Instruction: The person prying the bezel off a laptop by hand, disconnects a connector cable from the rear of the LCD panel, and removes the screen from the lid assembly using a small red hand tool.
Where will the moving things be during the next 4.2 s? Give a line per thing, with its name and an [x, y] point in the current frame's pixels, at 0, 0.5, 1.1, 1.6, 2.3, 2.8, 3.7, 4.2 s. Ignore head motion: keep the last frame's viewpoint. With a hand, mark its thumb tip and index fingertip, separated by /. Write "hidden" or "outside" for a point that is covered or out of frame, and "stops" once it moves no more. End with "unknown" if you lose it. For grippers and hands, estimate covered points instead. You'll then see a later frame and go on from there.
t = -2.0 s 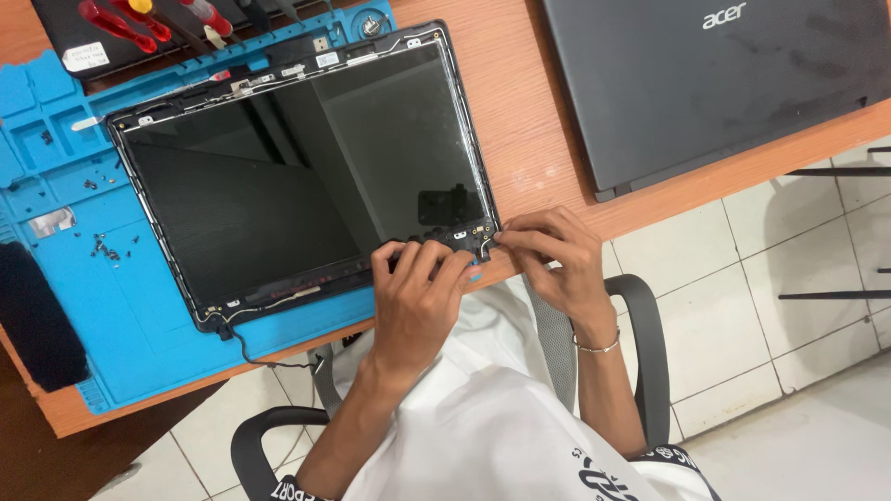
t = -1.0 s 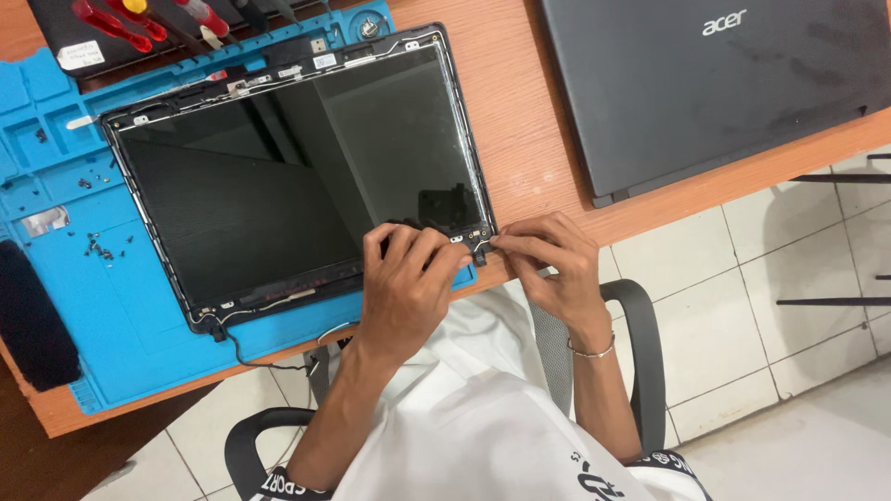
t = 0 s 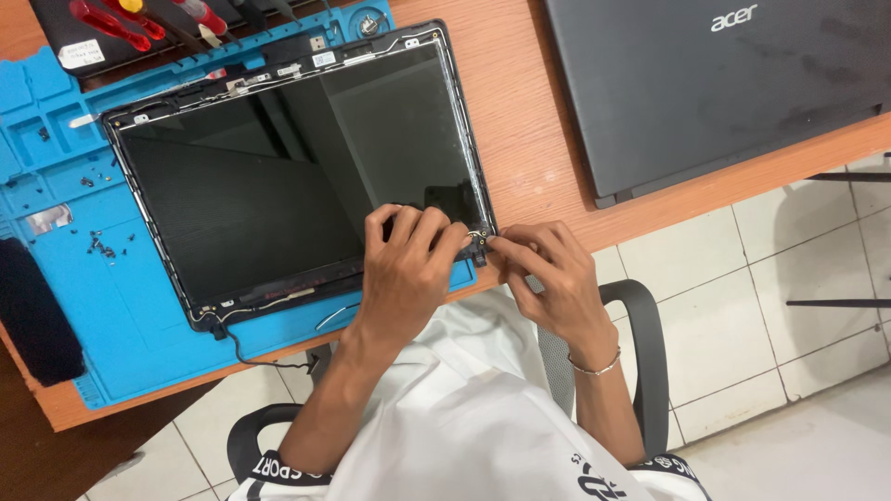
thin white antenna cable: [348, 306] [359, 283] [357, 302] [354, 243] [352, 228] [367, 223] [358, 237] [366, 229]
left hand: [467, 240]/[459, 233] [482, 213]/[470, 214] [481, 235]/[470, 236] [471, 237]/[459, 236] [465, 236]/[454, 242] [454, 237]/[457, 237] [469, 245]/[458, 246] [455, 242]/[461, 242]
right hand: [509, 264]/[494, 240] [515, 271]/[490, 236] [517, 271]/[486, 237] [516, 273]/[487, 239] [515, 274]/[487, 239] [519, 276]/[495, 241] [510, 245]/[502, 231] [514, 263]/[491, 239]

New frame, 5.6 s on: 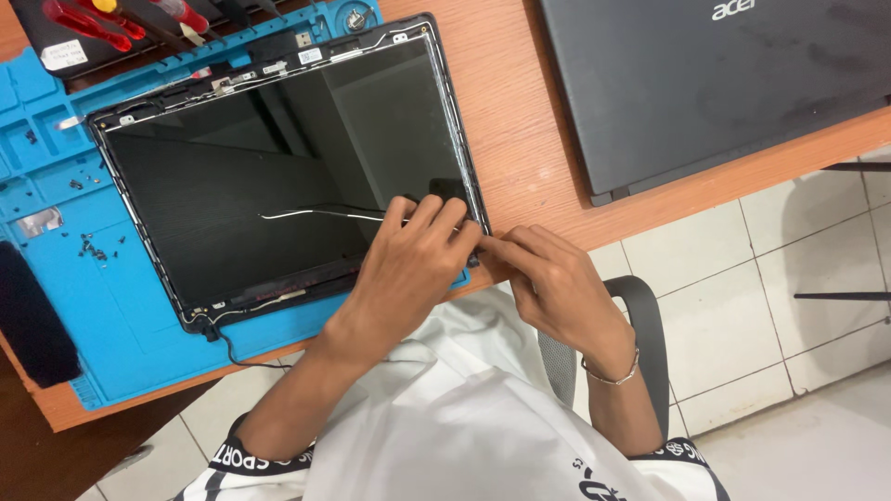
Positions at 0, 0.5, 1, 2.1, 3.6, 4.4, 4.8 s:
thin white antenna cable: [362, 217] [366, 221] [358, 214] [348, 237] [355, 277] [349, 299] [337, 310]
left hand: [459, 252]/[460, 239] [472, 266]/[464, 240] [454, 245]/[455, 239] [453, 268]/[459, 245] [460, 248]/[464, 246] [457, 268]/[460, 261] [442, 257]/[440, 248]

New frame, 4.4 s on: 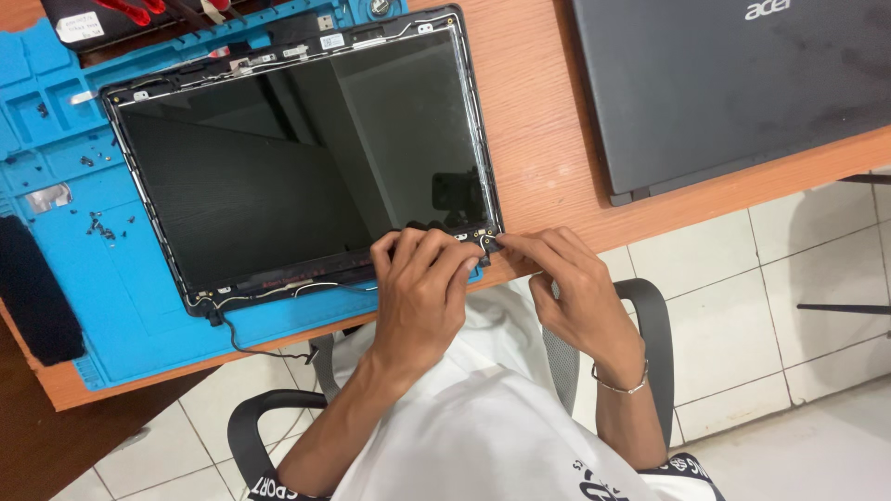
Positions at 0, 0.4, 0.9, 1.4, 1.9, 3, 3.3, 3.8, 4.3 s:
thin white antenna cable: [362, 288] [350, 299] [351, 267] [354, 267] [476, 238] [361, 232] [359, 235] [364, 232] [373, 264]
left hand: [473, 262]/[476, 255] [458, 250]/[457, 241] [468, 252]/[465, 245] [477, 269]/[474, 262] [458, 256]/[460, 246] [453, 258]/[469, 247] [468, 264]/[463, 251] [455, 258]/[476, 251] [479, 254]/[483, 251]

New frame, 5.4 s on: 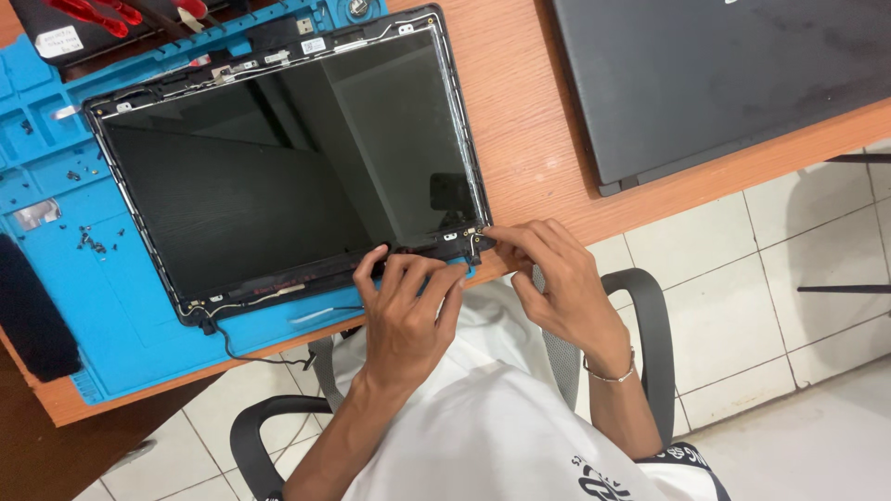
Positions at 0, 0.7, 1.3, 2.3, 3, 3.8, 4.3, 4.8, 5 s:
thin white antenna cable: [351, 309] [354, 309] [349, 300] [350, 249] [334, 291] [335, 315] [330, 328] [372, 324] [471, 247]
left hand: [458, 282]/[461, 269] [467, 272]/[463, 262] [471, 256]/[464, 244] [455, 259]/[462, 240] [447, 256]/[458, 239] [451, 268]/[461, 249] [448, 267]/[460, 253] [471, 255]/[471, 254] [471, 272]/[471, 260]
right hand: [524, 272]/[492, 231] [498, 256]/[499, 231] [497, 252]/[492, 235] [503, 260]/[482, 232] [492, 266]/[476, 230] [496, 247]/[489, 231] stops

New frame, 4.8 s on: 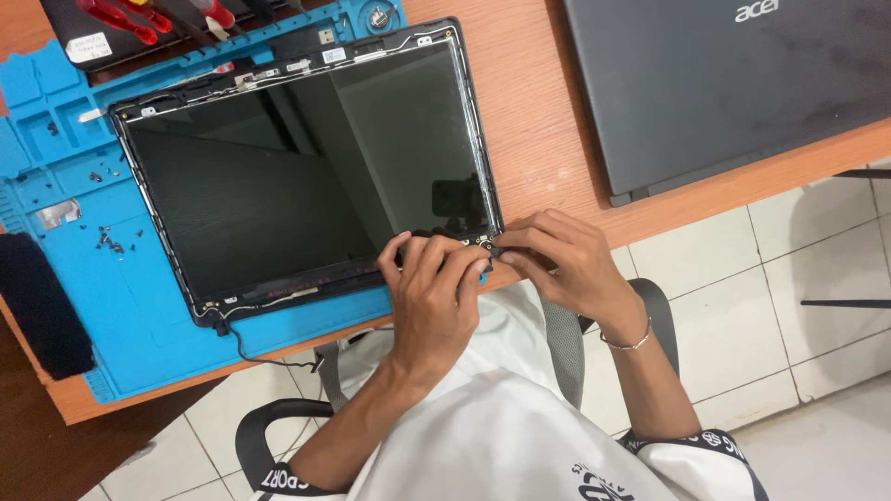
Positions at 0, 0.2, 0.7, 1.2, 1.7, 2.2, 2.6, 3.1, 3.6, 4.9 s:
thin white antenna cable: [383, 328] [481, 252] [482, 251] [466, 281] [419, 293] stops
left hand: [482, 261]/[482, 259] [481, 277]/[482, 266] [468, 281]/[467, 274] [447, 297]/[449, 289] [360, 298]/[345, 275] [178, 273]/[152, 249] [186, 270]/[163, 245] [183, 263]/[160, 241] [177, 255]/[161, 238] [212, 3]/outside
right hand: [505, 257]/[501, 241] [503, 257]/[499, 241] [504, 253]/[497, 236] [496, 277]/[490, 261] [465, 283]/[470, 237] [487, 175]/[494, 129] [476, 160]/[479, 113] [473, 146]/[481, 106] [474, 141]/[485, 101] [424, 29]/outside

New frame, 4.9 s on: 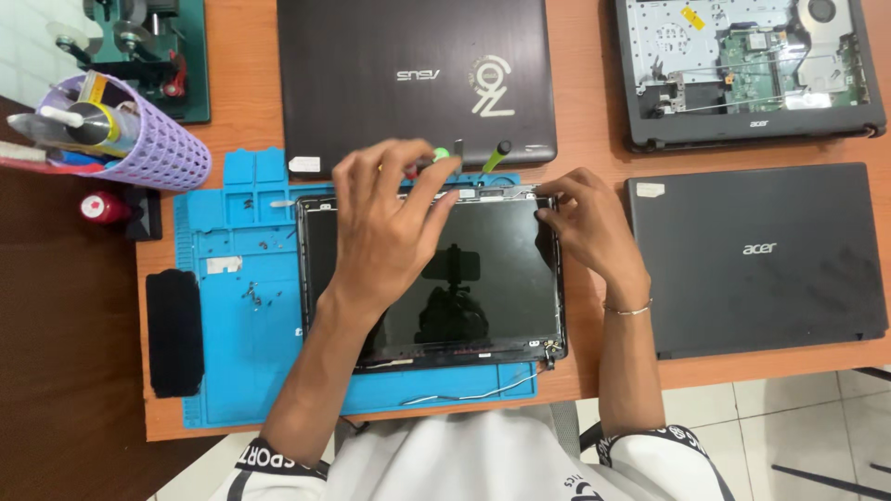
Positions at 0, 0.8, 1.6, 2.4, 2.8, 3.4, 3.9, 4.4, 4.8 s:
left hand: [454, 200]/[452, 166] [513, 161]/[514, 118] [317, 272]/[308, 249] [306, 277]/[305, 257] [331, 310]/[316, 284] [328, 319]/[318, 286] [339, 328]/[324, 294] [303, 327]/[311, 296] [291, 313]/[290, 287]
right hand: [540, 214]/[540, 192] [558, 198]/[551, 193] [541, 204]/[542, 199] [546, 205]/[548, 200] [586, 243]/[570, 214] [503, 367]/[495, 283] [500, 362]/[503, 344] [503, 357]/[506, 356] [506, 356]/[512, 355]

